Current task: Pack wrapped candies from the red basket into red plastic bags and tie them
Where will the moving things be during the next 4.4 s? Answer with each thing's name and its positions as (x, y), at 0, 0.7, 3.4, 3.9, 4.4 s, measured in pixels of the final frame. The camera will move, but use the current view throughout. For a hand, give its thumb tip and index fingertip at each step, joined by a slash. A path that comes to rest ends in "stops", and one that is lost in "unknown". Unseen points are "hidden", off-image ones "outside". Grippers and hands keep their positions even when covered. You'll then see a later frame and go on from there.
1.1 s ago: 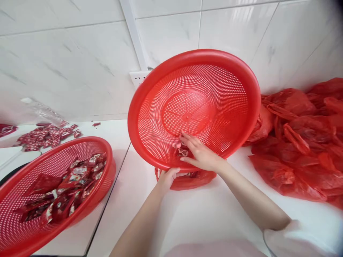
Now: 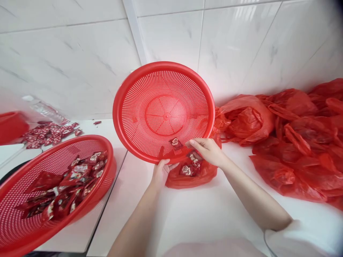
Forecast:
red perforated plastic basket: (164, 113) (163, 114) outside (9, 220) hidden
red plastic bag: (192, 171) (192, 171) hidden (184, 169) (190, 169)
right hand: (191, 141)/(186, 148) (189, 153)/(179, 152) (92, 208)/(96, 210) (87, 187)/(81, 189) (150, 186)/(139, 182)

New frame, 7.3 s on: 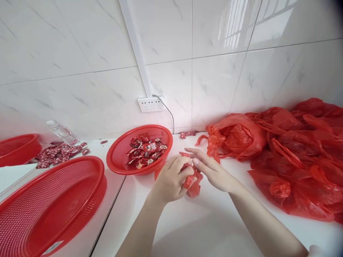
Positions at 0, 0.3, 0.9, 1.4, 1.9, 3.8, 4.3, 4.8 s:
red plastic bag: (189, 180) (189, 204) (192, 151) (190, 184) (295, 128) (312, 146) stops
red plastic bag: (214, 141) (214, 141) (214, 141) (214, 141) (214, 141) (177, 162) (190, 164) (200, 162)
left hand: (191, 177)/(192, 180) (180, 164)/(183, 181) (163, 148)/(170, 151) (175, 158)/(174, 160) (174, 156)/(173, 158) (172, 154)/(171, 142) (172, 152)/(173, 147) (194, 158)/(194, 160)
right hand: (194, 161)/(185, 151) (190, 167)/(189, 174) (229, 127)/(228, 141) (192, 189)/(179, 170) (313, 139)/(311, 123) (199, 154)/(202, 160) (210, 140)/(207, 148) (199, 154)/(206, 161)

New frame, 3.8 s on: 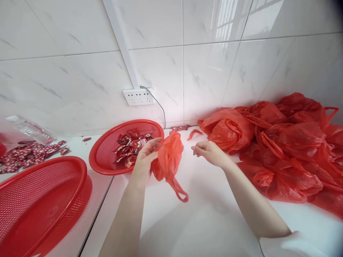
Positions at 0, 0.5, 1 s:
red plastic bag: (169, 158) (182, 160) (192, 158)
left hand: (163, 152)/(162, 139) (163, 149)/(163, 144) (186, 155)/(186, 158)
right hand: (191, 151)/(194, 156) (202, 136)/(200, 144) (191, 151)/(198, 158)

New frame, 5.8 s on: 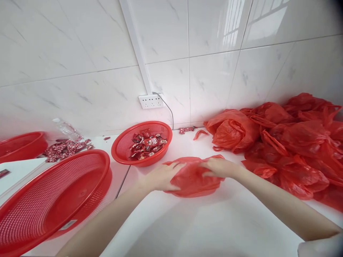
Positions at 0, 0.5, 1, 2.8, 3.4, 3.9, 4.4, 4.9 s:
red perforated basket of candies: (142, 143) (142, 143) (142, 143) (156, 137) stops
red plastic bag: (193, 177) (188, 168) (185, 171) stops
left hand: (181, 186)/(189, 167) (183, 190)/(185, 159) (180, 182)/(183, 162) (158, 166)/(158, 162) stops

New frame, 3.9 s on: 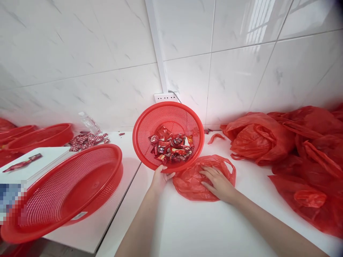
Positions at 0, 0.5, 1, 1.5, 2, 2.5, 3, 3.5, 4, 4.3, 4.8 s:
red perforated basket of candies: (168, 137) (168, 137) (169, 137) (189, 131) (186, 132) (188, 133) (181, 133) (183, 133) (165, 132) (157, 141) (153, 141)
dark red candy packet with white label: hidden hidden hidden hidden hidden (199, 152) (196, 172) (190, 182) stops
dark red candy packet with white label: hidden hidden hidden hidden hidden hidden hidden hidden hidden (186, 144) (203, 149)
red and gold candy packet: hidden hidden hidden hidden hidden hidden hidden hidden hidden (184, 142) (199, 154)
left hand: (167, 167)/(168, 163) (167, 167)/(167, 163) (168, 167)/(168, 163) (179, 164)/(181, 159) (182, 163)/(183, 158) (183, 164)/(184, 160) (180, 164)/(182, 160) (180, 163)/(180, 161) (160, 163)/(161, 159) (150, 167)/(151, 163) (147, 158)/(152, 157)
right hand: (203, 182)/(199, 173) (203, 182)/(199, 173) (203, 182)/(199, 173) (198, 186)/(196, 175) (193, 160)/(197, 158) (198, 156)/(198, 153) (196, 172)/(194, 169) (192, 184)/(189, 183) (188, 150)/(187, 141) (191, 140)/(190, 145) (204, 146)/(203, 151)

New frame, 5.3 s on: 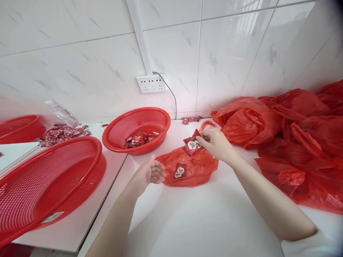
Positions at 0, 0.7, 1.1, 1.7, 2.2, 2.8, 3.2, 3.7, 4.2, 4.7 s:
dark red candy packet with white label: (193, 144) (187, 154) (194, 170) stops
red and gold candy packet: (189, 149) (209, 133) (187, 139) (183, 156) (181, 149) (185, 148) (186, 149) (185, 153) (187, 150) (188, 151)
left hand: (155, 154)/(163, 168) (186, 157)/(186, 161) (176, 132)/(189, 142) (186, 154)/(185, 160) (182, 148)/(185, 150) (184, 153)/(185, 153) (185, 155)/(186, 152) (187, 159)/(188, 156) (186, 157)/(184, 161) (187, 158)/(186, 161)
right hand: (197, 137)/(203, 145) (216, 124)/(220, 136) (202, 144)/(189, 142) (192, 154)/(196, 162) (184, 151)/(192, 158) (190, 148)/(187, 156) (186, 155)/(184, 156) (188, 151)/(185, 157) (189, 147)/(195, 154) (189, 149)/(196, 156)

